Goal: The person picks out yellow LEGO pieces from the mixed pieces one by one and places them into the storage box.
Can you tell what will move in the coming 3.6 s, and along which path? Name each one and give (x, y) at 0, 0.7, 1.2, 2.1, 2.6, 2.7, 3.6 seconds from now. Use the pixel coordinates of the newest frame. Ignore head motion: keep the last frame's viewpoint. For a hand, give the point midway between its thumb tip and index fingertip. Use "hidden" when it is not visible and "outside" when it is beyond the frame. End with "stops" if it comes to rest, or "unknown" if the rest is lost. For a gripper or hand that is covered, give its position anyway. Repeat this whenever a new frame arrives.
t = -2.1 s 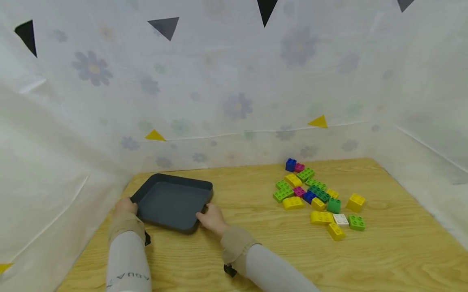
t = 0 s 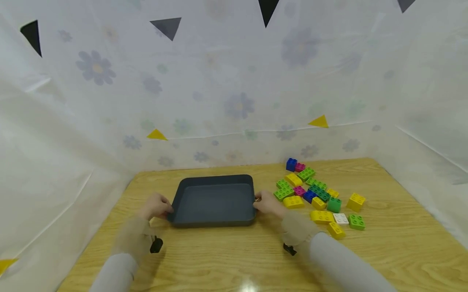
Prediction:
dark gray storage tray: (214, 201) (226, 205) (232, 209) (235, 212) stops
left hand: (174, 212) (184, 216) (188, 220) (191, 224) stops
right hand: (256, 202) (270, 205) (277, 210) (282, 203) (290, 200) (291, 201) (291, 204)

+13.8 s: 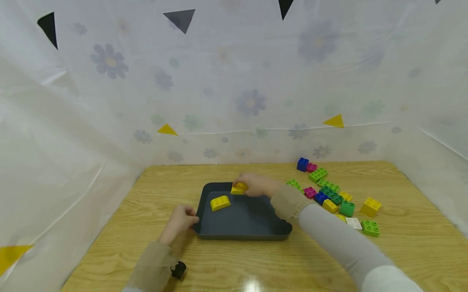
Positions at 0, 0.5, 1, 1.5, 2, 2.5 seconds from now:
curved yellow LEGO brick: (239, 189) (240, 196) (240, 198) stops
right hand: (241, 190) (242, 196) (243, 199) (243, 200) (235, 188) (250, 172)

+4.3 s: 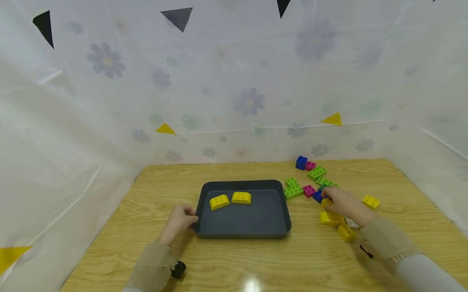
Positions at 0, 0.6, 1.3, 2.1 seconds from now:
small yellow LEGO brick: hidden (327, 203) (324, 198) (293, 176)

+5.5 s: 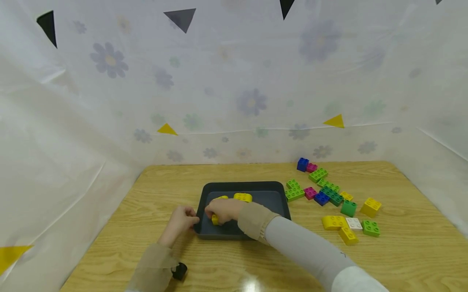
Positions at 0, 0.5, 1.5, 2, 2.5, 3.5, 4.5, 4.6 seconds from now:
long yellow LEGO brick: (334, 222) (334, 222) (334, 222) (334, 222) (334, 222) (329, 222) (326, 208) (324, 205)
right hand: (217, 221) (211, 219) (259, 178) (294, 182) (320, 208) (328, 225) (325, 212) (323, 208)

